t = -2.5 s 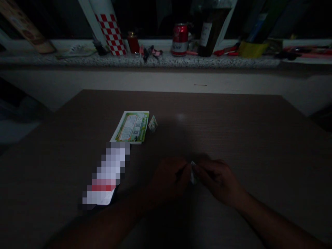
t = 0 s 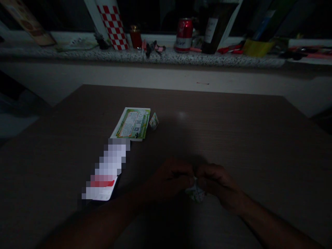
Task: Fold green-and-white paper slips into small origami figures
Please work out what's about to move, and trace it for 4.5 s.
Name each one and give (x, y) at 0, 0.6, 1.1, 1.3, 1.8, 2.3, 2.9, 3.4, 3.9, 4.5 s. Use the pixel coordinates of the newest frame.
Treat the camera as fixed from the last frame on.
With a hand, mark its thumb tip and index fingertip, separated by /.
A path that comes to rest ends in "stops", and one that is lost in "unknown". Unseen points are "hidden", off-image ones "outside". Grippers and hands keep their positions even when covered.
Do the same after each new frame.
folded green-and-white paper slip: (196, 190) (198, 187) (193, 182) (194, 181) (194, 180) (192, 177) (197, 174) stops
left hand: (194, 183)/(186, 190) (196, 179)/(186, 187) (193, 174)/(184, 183) (194, 173)/(185, 184) (193, 172)/(186, 182) (193, 171)/(186, 182) (196, 178)/(196, 178) (193, 178)/(195, 180) (197, 183)/(193, 186) (197, 180)/(195, 185)
right hand: (197, 179)/(202, 190) (198, 172)/(196, 181) (194, 172)/(197, 179) (195, 170)/(197, 180) (196, 171)/(198, 180) (196, 170)/(198, 178) (201, 177)/(205, 182) (205, 180)/(209, 184) (208, 179)/(211, 184) (208, 179)/(212, 183)

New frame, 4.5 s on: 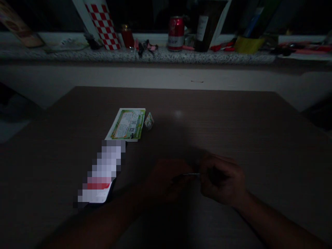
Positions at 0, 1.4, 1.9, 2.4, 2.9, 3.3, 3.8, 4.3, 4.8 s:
folded green-and-white paper slip: (191, 174) (191, 167) (194, 176) (190, 168) (191, 168) (192, 176) (189, 164) (191, 166) (188, 170)
left hand: (192, 178)/(190, 183) (187, 169)/(191, 167) (193, 180)/(196, 182) (187, 170)/(188, 170) (188, 171)/(189, 170) (189, 176)/(192, 181) (185, 164)/(184, 164) (189, 173)/(189, 169) (186, 170)/(188, 171)
right hand: (202, 176)/(205, 180) (200, 163)/(203, 169) (200, 178)/(201, 179) (202, 169)/(204, 173) (199, 171)/(202, 173) (197, 177)/(196, 179) (203, 169)/(202, 170) (198, 164)/(197, 165) (193, 170)/(191, 172)

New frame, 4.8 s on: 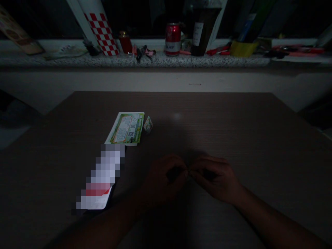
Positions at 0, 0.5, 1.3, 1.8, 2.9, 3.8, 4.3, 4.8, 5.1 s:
folded green-and-white paper slip: (188, 174) (190, 177) (197, 165) (204, 171) (183, 184) (190, 174) (190, 175) (191, 177) (193, 179)
left hand: (186, 173)/(188, 174) (181, 171)/(182, 173) (178, 171)/(179, 173) (193, 195)/(194, 191) (185, 177)/(185, 187) (187, 177)/(193, 174) (187, 178)/(191, 176) (189, 181)/(191, 181) (190, 183)/(194, 181)
right hand: (192, 173)/(190, 176) (194, 169)/(194, 173) (212, 153)/(209, 157) (211, 153)/(210, 154) (195, 185)/(187, 177) (197, 178)/(194, 176) (198, 179)/(196, 177) (199, 180)/(197, 179) (200, 182)/(198, 184)

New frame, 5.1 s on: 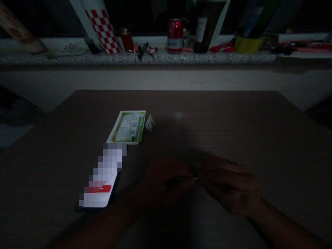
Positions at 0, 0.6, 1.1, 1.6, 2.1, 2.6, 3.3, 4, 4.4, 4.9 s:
left hand: (192, 183)/(196, 181) (191, 180)/(194, 179) (191, 181)/(195, 182) (191, 181)/(195, 181) (189, 180)/(192, 180) (190, 182)/(194, 182) (191, 183)/(192, 187) (180, 180)/(183, 181) (177, 178)/(180, 178) (186, 177)/(187, 178)
right hand: (203, 182)/(200, 184) (200, 178)/(198, 176) (199, 179)/(197, 179) (201, 179)/(199, 179) (204, 178)/(201, 177) (200, 181)/(198, 182) (200, 187)/(195, 187) (204, 182)/(202, 184) (206, 180)/(204, 181) (206, 178)/(205, 179)

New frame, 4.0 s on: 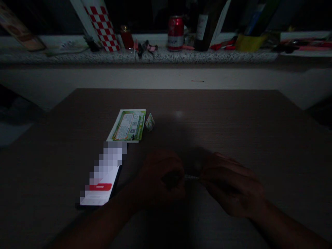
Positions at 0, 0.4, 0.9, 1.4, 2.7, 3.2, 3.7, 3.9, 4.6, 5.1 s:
folded green-and-white paper slip: (191, 178) (191, 176) (196, 173) (196, 180) (193, 177) (192, 179) (194, 174) (197, 177) (197, 188) (194, 178)
left hand: (180, 178)/(183, 179) (178, 177)/(180, 177) (186, 176)/(187, 176) (191, 182)/(192, 183) (192, 178)/(187, 184) (189, 176)/(187, 183) (187, 180)/(186, 184) (189, 182)/(188, 187) (191, 189)/(187, 197) (192, 182)/(188, 186)
right hand: (204, 181)/(202, 182) (206, 178)/(204, 179) (206, 177)/(205, 177) (202, 181)/(202, 185) (203, 171)/(206, 174) (196, 175)/(200, 179) (196, 176)/(201, 180) (197, 183)/(201, 184) (201, 190)/(206, 193) (203, 182)/(205, 183)

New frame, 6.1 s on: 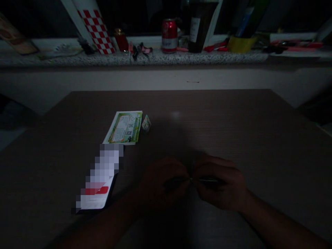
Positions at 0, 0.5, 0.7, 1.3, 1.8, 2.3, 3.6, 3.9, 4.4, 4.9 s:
folded green-and-white paper slip: (191, 179) (191, 178) (192, 179) (197, 186) (194, 183) (193, 174) (183, 186) (190, 189) (192, 157) (185, 153)
left hand: (188, 183)/(191, 182) (188, 184)/(190, 181) (188, 184)/(190, 181) (190, 188)/(192, 191) (186, 186)/(188, 189) (189, 181)/(187, 183) (186, 171)/(184, 177) (184, 169)/(186, 161) (183, 169)/(185, 173) (184, 167)/(186, 167)
right hand: (195, 182)/(194, 182) (195, 180)/(194, 180) (195, 181)/(195, 182) (194, 187)/(195, 188) (200, 185)/(204, 186) (201, 178)/(202, 179) (190, 182)/(193, 188) (191, 176)/(195, 183) (193, 161)/(193, 169) (188, 168)/(189, 169)

